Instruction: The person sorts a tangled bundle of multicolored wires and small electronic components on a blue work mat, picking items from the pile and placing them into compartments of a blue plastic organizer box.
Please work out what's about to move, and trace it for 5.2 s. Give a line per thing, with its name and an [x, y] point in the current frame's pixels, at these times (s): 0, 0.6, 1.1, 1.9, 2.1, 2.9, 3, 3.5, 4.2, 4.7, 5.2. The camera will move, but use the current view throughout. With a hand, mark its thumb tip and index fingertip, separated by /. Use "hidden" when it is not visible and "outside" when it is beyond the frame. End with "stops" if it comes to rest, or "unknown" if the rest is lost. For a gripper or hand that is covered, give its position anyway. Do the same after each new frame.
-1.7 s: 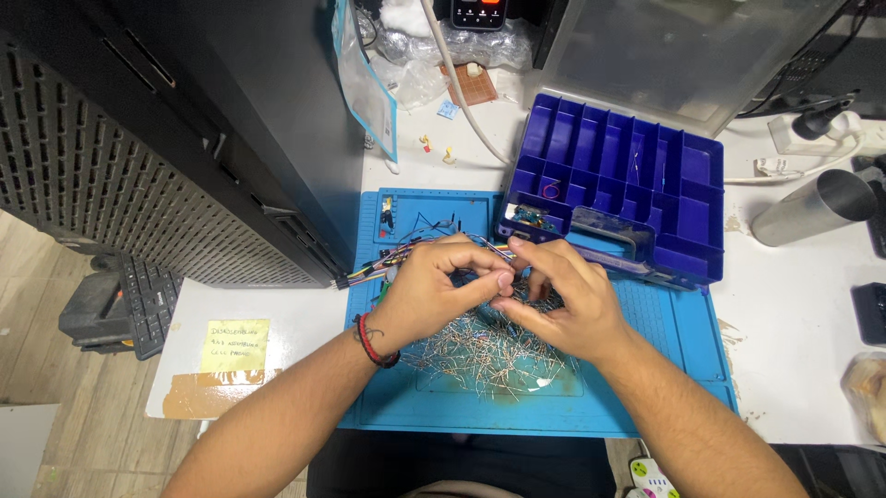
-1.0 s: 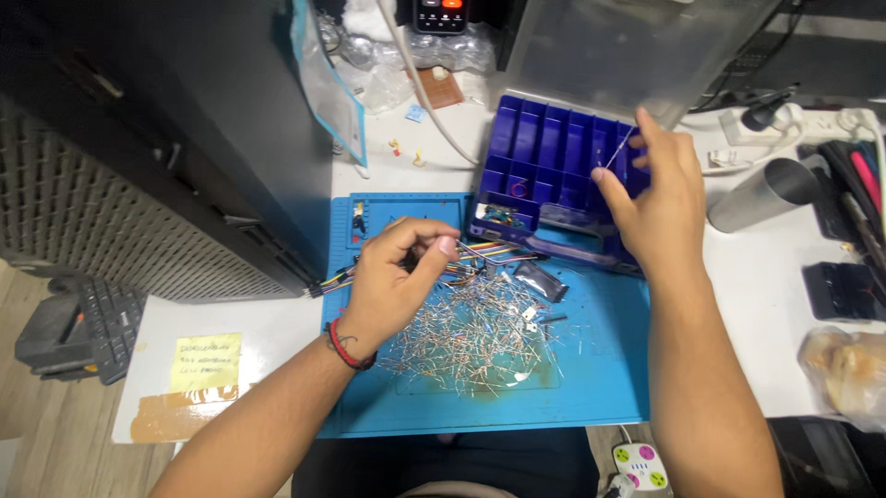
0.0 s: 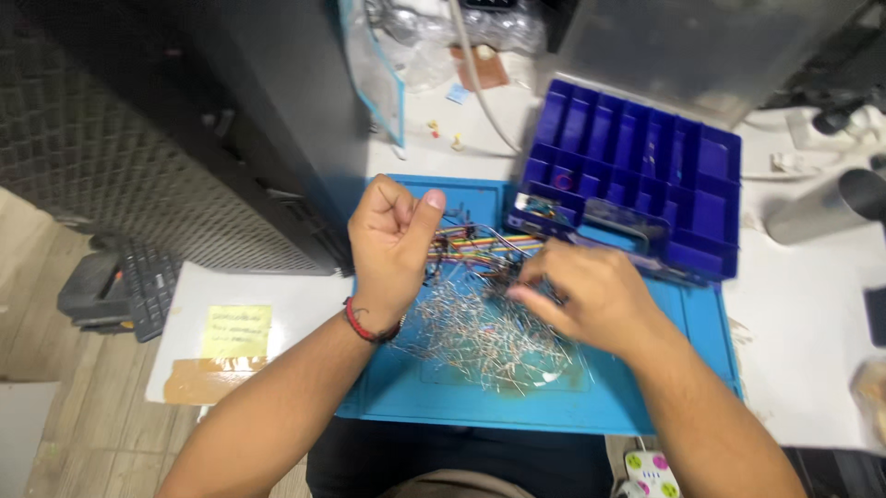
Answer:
short thin wire piece: hidden hidden [508, 267] [508, 258] [516, 261] [519, 256] [520, 258] [525, 263] [698, 159] hidden hidden
left hand: [430, 189]/[402, 221] [416, 188]/[398, 224] [496, 258]/[505, 236] [497, 249]/[515, 231] [505, 263]/[521, 225] [512, 260]/[518, 254] [513, 262]/[519, 255] [513, 267]/[516, 259] [511, 266]/[520, 251] [523, 272]/[527, 268] [519, 262]/[510, 252]
right hand: [513, 288]/[527, 285] [506, 300]/[515, 297] [519, 279]/[517, 269] [519, 266]/[528, 251] [534, 260]/[534, 244] [526, 262]/[523, 243] [524, 258]/[518, 244] [538, 254]/[536, 256] [701, 166]/[718, 176] [695, 153]/[728, 144] [513, 279]/[526, 249]

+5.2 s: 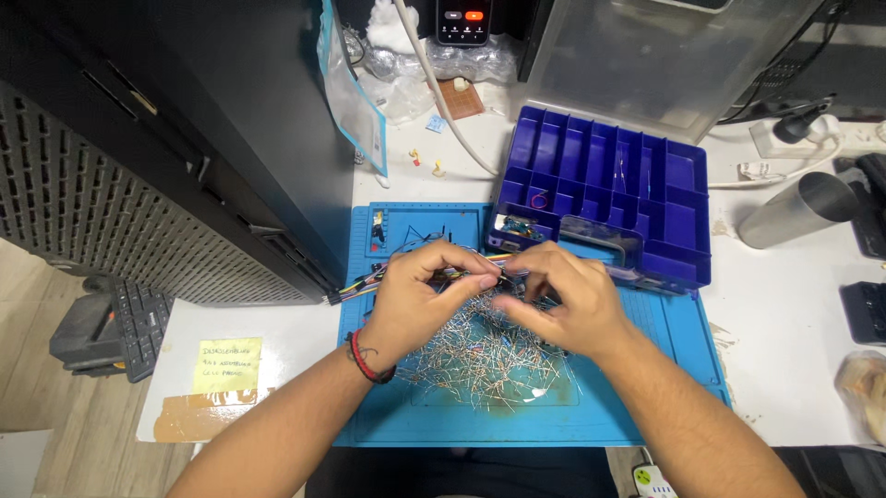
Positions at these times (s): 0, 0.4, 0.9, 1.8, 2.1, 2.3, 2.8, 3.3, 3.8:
thin insulated wire piece: [498, 275] [504, 281] stops
left hand: [497, 280]/[488, 270] [503, 289]/[503, 278] [503, 292]/[500, 277] [499, 285]/[505, 284] [501, 288]/[502, 275] [502, 289]/[510, 283] stops
right hand: [493, 296]/[504, 267] [509, 279]/[510, 280] [511, 279]/[512, 279] [512, 278]/[513, 282] [514, 280]/[516, 282] [510, 283]/[513, 285] [510, 289]/[514, 294] [511, 281]/[514, 281] [508, 281]/[511, 283]

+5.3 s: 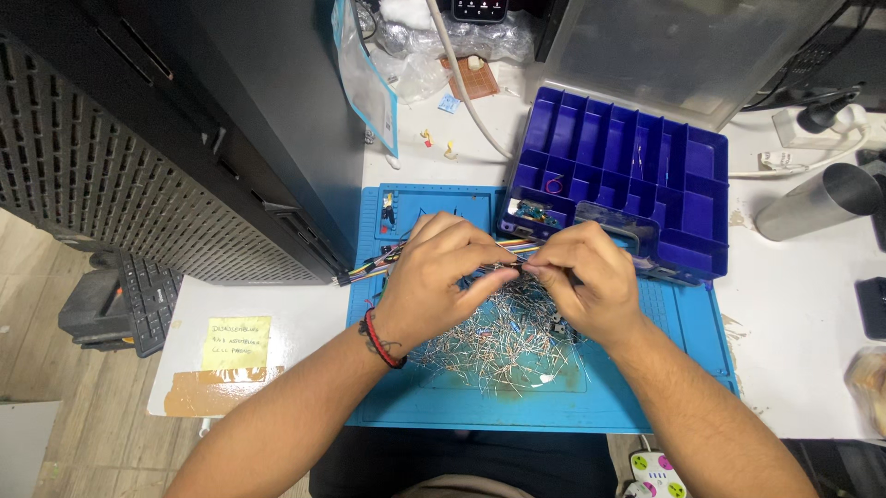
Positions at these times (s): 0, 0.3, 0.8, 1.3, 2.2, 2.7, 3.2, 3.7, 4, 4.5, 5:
right hand: [530, 257]/[526, 259] [529, 259]/[530, 260] [529, 267]/[531, 270] [525, 270]/[528, 271] [525, 272]/[531, 272] [523, 269]/[527, 270] [525, 269]/[523, 272] [525, 270]/[533, 238] [506, 285]/[516, 231] [522, 264]/[514, 259] [525, 264]/[520, 266]

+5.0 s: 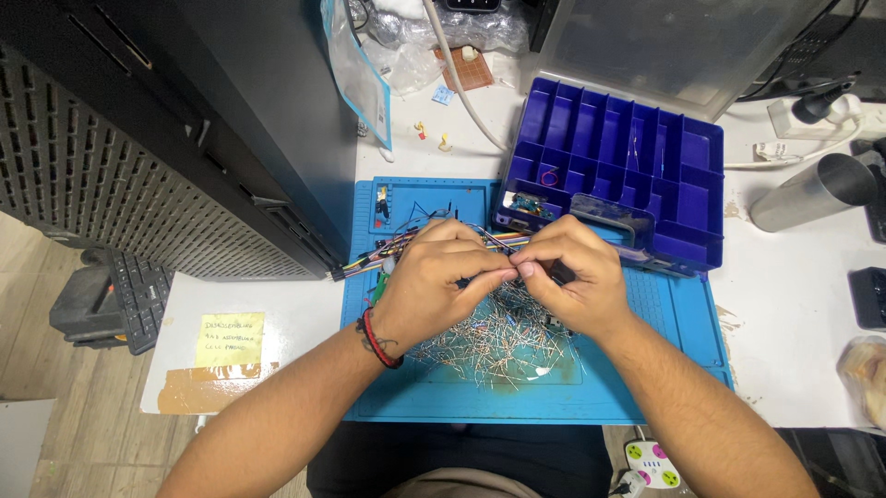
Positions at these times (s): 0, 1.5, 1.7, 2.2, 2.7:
thin insulated wire piece: [515, 266] [519, 261] [551, 245] [584, 212] [667, 130]
left hand: [507, 272]/[515, 265] [512, 268]/[516, 253] [512, 292]/[466, 306] outside [576, 409]/[535, 418]
right hand: [520, 257]/[515, 259] [523, 258]/[521, 258] [566, 238]/[567, 242] [585, 206]/[588, 207] [644, 152]/[666, 122]

